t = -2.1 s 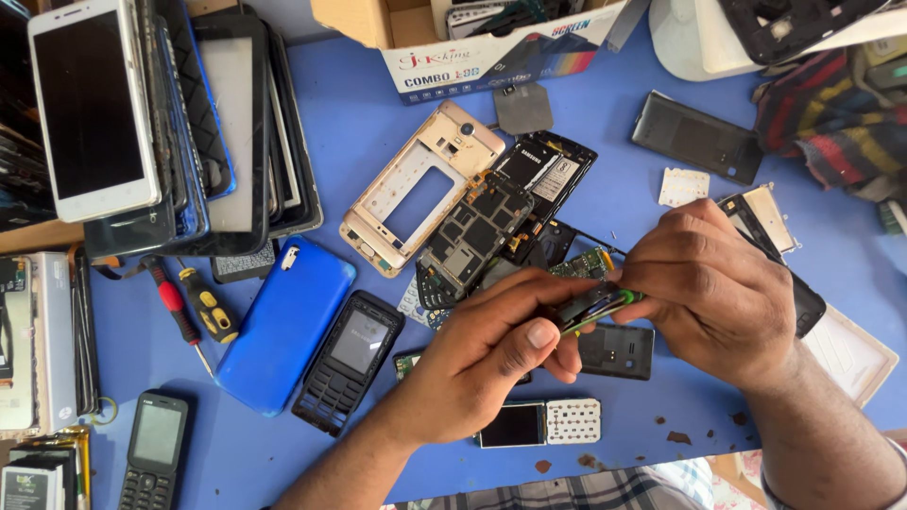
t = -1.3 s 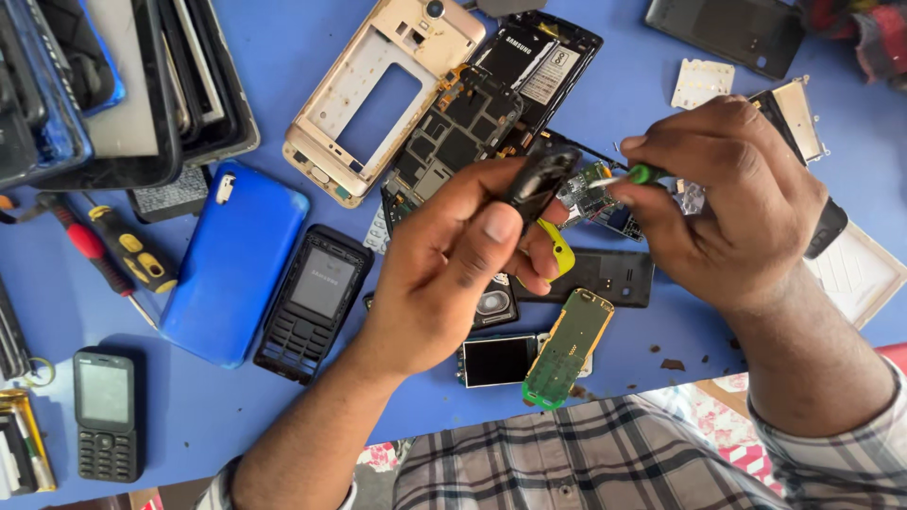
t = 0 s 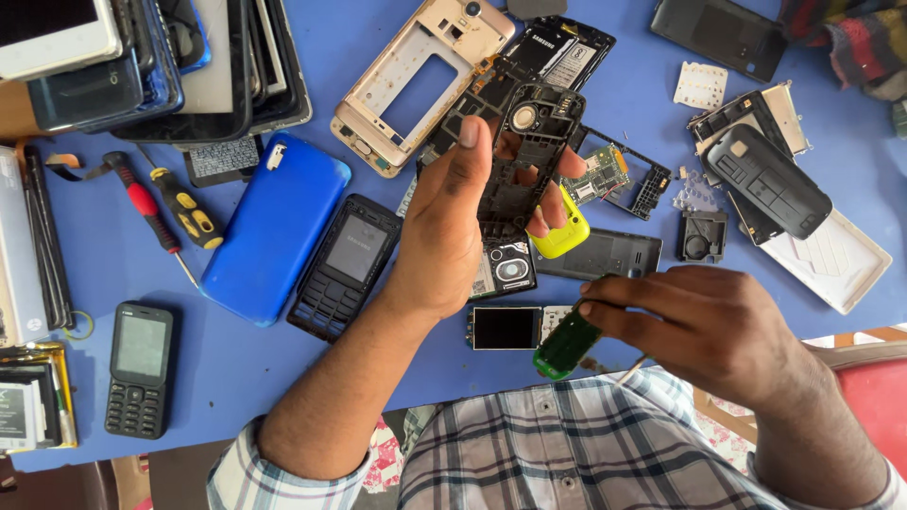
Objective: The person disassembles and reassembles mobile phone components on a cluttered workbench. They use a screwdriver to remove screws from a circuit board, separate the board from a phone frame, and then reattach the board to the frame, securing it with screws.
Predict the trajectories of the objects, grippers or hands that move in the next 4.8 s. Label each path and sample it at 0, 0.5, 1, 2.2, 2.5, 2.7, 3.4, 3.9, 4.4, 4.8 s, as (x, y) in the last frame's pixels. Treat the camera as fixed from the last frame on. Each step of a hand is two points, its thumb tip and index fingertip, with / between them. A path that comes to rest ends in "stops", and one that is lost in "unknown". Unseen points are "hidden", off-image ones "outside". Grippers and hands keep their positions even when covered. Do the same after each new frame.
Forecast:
green circuit board: (571, 340) (656, 20) (619, 35) outside (695, 29) (687, 54) (665, 94) (646, 126) (646, 55) (640, 78)
black plastic phone frame: (527, 159) (494, 146) (518, 135) (536, 152) (539, 152) (545, 150) (553, 151) (559, 170) (486, 149) (485, 162)
small green screwdriver: (636, 366) (789, 74) (707, 110) (740, 89) (740, 81) (747, 78) (733, 113) (721, 151) (725, 107) (720, 134)
left hand: (467, 127)/(552, 146) (445, 106)/(532, 114) (474, 103)/(549, 85) (512, 120)/(545, 49) (534, 133)/(527, 33) (544, 144)/(536, 40) (571, 174)/(533, 57) (581, 192)/(536, 80) (534, 153)/(513, 85) (547, 154)/(540, 122)
right hand: (613, 329)/(593, 304) (695, 72)/(670, 56) (632, 108)/(625, 75) (668, 61)/(676, 39) (651, 75)/(647, 66) (643, 80)/(660, 79) (624, 108)/(642, 86) (619, 123)/(637, 107) (653, 113)/(645, 109) (638, 146)/(628, 144)

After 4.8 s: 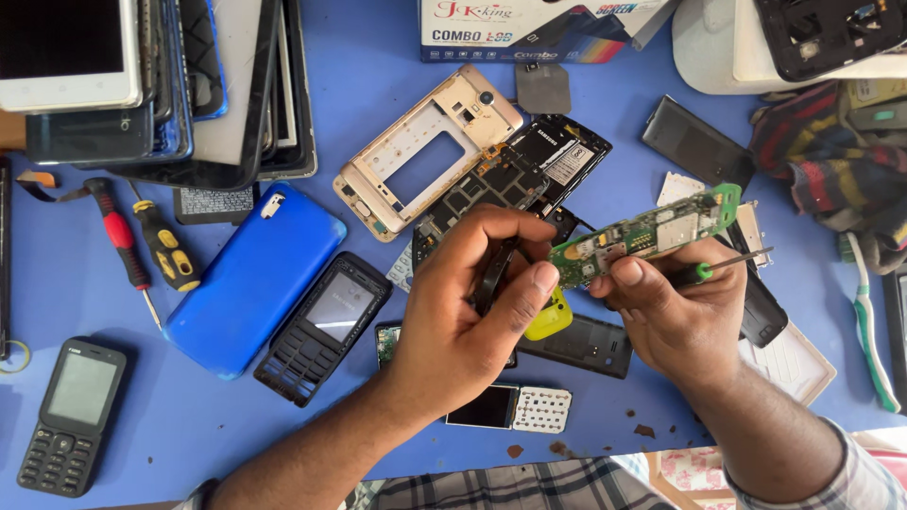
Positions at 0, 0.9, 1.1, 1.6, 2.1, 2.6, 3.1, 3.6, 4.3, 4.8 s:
green circuit board: (645, 235) (603, 264) (600, 267) (614, 253) (614, 269) (611, 264) (614, 260) (616, 251) (607, 259) (609, 258)
black plastic phone frame: (492, 272) (494, 281) (490, 280) (507, 290) (509, 297) (501, 292) (497, 288) (504, 285) stops
small green screwdriver: (700, 272) (658, 307) (653, 310) (676, 293) (667, 315) (666, 311) (666, 309) (677, 293) (667, 303) (668, 303)
left hand: (551, 277)/(546, 243) (555, 278)/(544, 248) (553, 279)/(539, 246) (566, 297)/(560, 264) (562, 291)/(548, 279) (558, 288)/(548, 278) (562, 293)/(551, 272) (561, 286)/(555, 265) (560, 289)/(549, 278) (558, 292)/(550, 277)
right hand: (628, 268)/(618, 262) (582, 301)/(586, 290) (579, 305)/(582, 288) (603, 288)/(596, 281) (592, 307)/(596, 288) (591, 301)/(593, 282) (594, 296)/(595, 283) (602, 287)/(597, 277) (593, 300)/(591, 285) (593, 297)/(591, 284)

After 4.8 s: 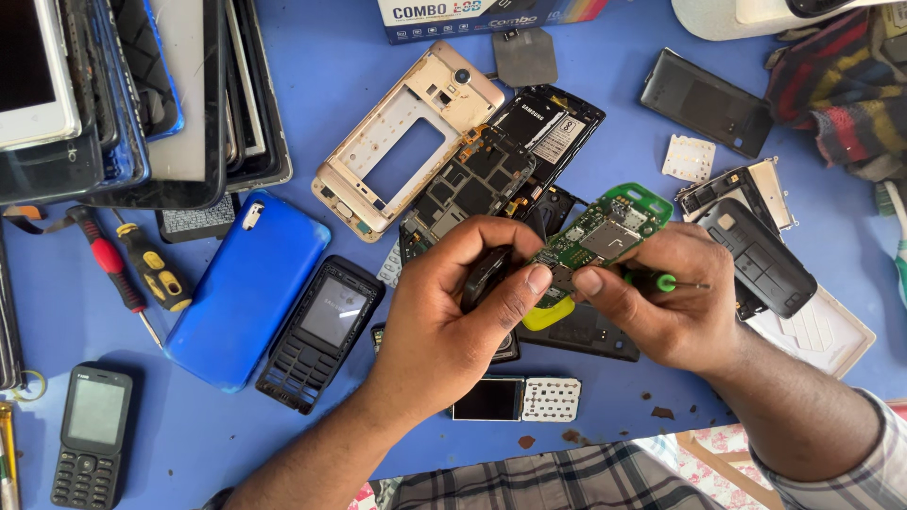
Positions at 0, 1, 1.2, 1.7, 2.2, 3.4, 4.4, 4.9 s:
green circuit board: (598, 239) (610, 229) (597, 221) (595, 217) (584, 236) (592, 263) (575, 236) (566, 238)
black plastic phone frame: (488, 276) (484, 273) (479, 271) (469, 266) (467, 272) (479, 285) (433, 275) (452, 291)
small green screwdriver: (665, 282) (678, 269) (680, 252) (670, 255) (649, 266) (693, 235) (702, 249) (691, 247)
left hand: (543, 280)/(535, 264) (533, 269)/(537, 251) (493, 233)/(524, 225) (536, 263)/(524, 230) (529, 261)/(520, 250) (546, 280)/(536, 260) (298, 241)/(433, 193) (332, 249)/(456, 213)
right hand: (585, 280)/(583, 267) (597, 267)/(589, 259) (604, 248)/(594, 244) (590, 256)/(581, 249) (595, 265)/(575, 260) (654, 220)/(609, 246) (660, 250)/(609, 237) (656, 247)/(605, 240)

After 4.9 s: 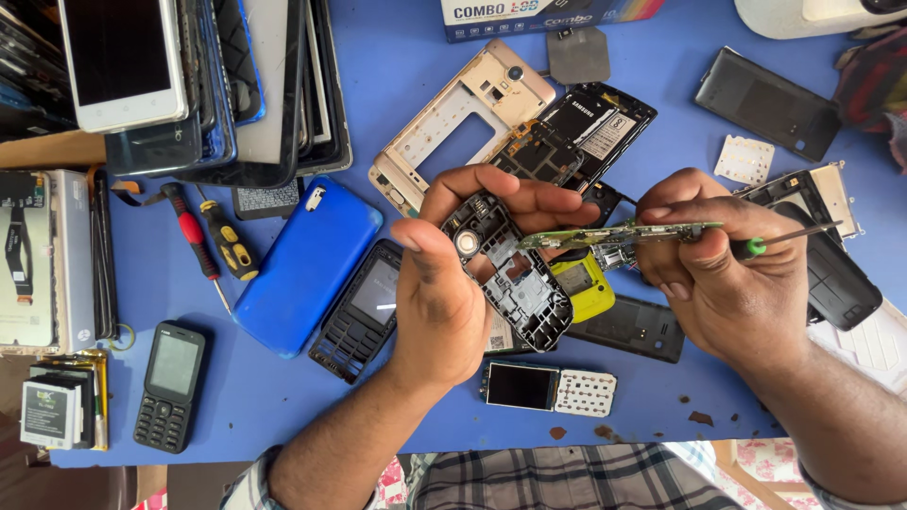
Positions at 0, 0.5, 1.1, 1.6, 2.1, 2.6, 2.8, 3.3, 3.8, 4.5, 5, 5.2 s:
green circuit board: (621, 234) (618, 231) (625, 231) (603, 246) (558, 273) (517, 266) (516, 268) (516, 265) (515, 267) (520, 279) stops
black plastic phone frame: (507, 272) (525, 274) (541, 285) (543, 277) (529, 276) (507, 269) (507, 271) (509, 268) (508, 270) (510, 279) stops
small green screwdriver: (753, 246) (754, 250) (757, 247) (739, 291) (700, 334) (641, 333) (638, 327) (644, 325) stops
left hand: (405, 225)/(514, 203) (450, 245)/(521, 197) (468, 256)/(540, 206) (535, 263)/(531, 204) (515, 295)/(509, 191) (511, 254)/(485, 203) (517, 249)/(488, 207) (516, 253)/(493, 211) (511, 282)/(491, 207) (578, 359)/(499, 233) (586, 356)/(509, 237) (592, 353)/(511, 239)
right hand: (715, 244)/(661, 238) (713, 248)/(664, 231) (723, 245)/(669, 228) (673, 283)/(646, 237) (609, 347)/(603, 260) (567, 346)/(555, 268) (567, 345)/(553, 267) (572, 348)/(558, 266) (565, 357)/(560, 277) (558, 326)/(565, 281) (560, 330)/(563, 281) (560, 333)/(564, 282)

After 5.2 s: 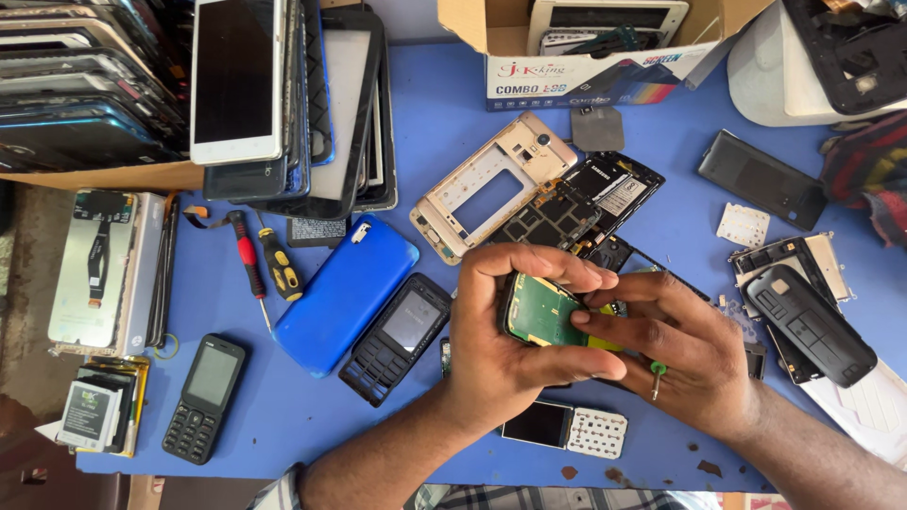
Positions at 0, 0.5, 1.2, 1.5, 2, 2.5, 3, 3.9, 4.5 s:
green circuit board: (550, 315) (540, 307) hidden hidden hidden hidden hidden (600, 295) (591, 316)
black plastic phone frame: (543, 315) (536, 310) (575, 274) (580, 280) (586, 264) (581, 273) (579, 280) (598, 291) (589, 313)
small green screwdriver: (658, 368) (641, 385) (703, 299) (704, 302) (713, 297) (698, 305) (686, 326) (682, 315) (683, 337)
left hand: (612, 375)/(545, 277) (562, 316)/(518, 264) (557, 272)/(528, 267) (564, 277)/(537, 275) (555, 273)/(551, 240) (553, 267)/(557, 239) (548, 273)/(559, 256) (590, 291)/(595, 252) (586, 294)/(595, 264)
right hand: (580, 368)/(585, 320) (577, 364)/(585, 318) (638, 295)/(626, 280) (645, 297)/(627, 296) (656, 287)/(640, 278) (637, 298)/(614, 286) (634, 321)/(596, 298) (608, 329)/(599, 308) (610, 352)/(603, 333)

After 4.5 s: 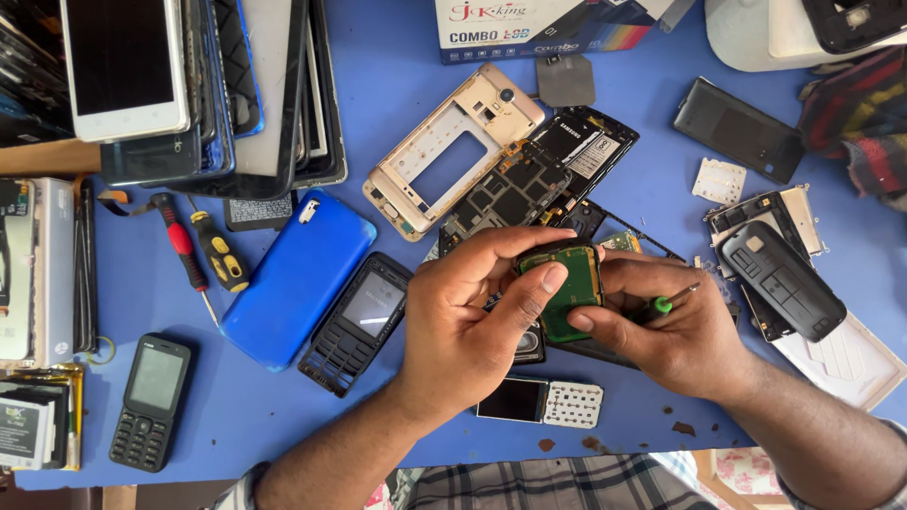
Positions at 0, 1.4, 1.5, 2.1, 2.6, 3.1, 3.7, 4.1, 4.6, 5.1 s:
green circuit board: (563, 292) (555, 276) (555, 276) (567, 269) (577, 280) (571, 279) hidden hidden hidden hidden
black plastic phone frame: (560, 289) (553, 275) (553, 274) (565, 268) (574, 279) (570, 278) (555, 241) (550, 259) (555, 266) (574, 278)
small green screwdriver: (660, 306) (653, 315) (654, 315) (652, 308) (652, 310) (652, 316) (619, 313) (657, 313) (672, 287) (685, 277)
left hand: (556, 274)/(565, 238) (541, 257)/(540, 228) (541, 257)/(540, 226) (550, 266)/(548, 229) (561, 272)/(555, 242) (560, 269)/(547, 254) (561, 276)/(521, 173) (528, 252)/(530, 227) (531, 255)/(528, 251) (561, 276)/(558, 266)
right hand: (584, 326)/(577, 306) (584, 318)/(552, 287) (586, 316)/(549, 287) (585, 315)/(559, 293) (579, 319)/(564, 302) (578, 311)/(568, 303) (581, 297)/(575, 211) (578, 313)/(585, 238) (603, 306)/(591, 284) (619, 291)/(599, 269)

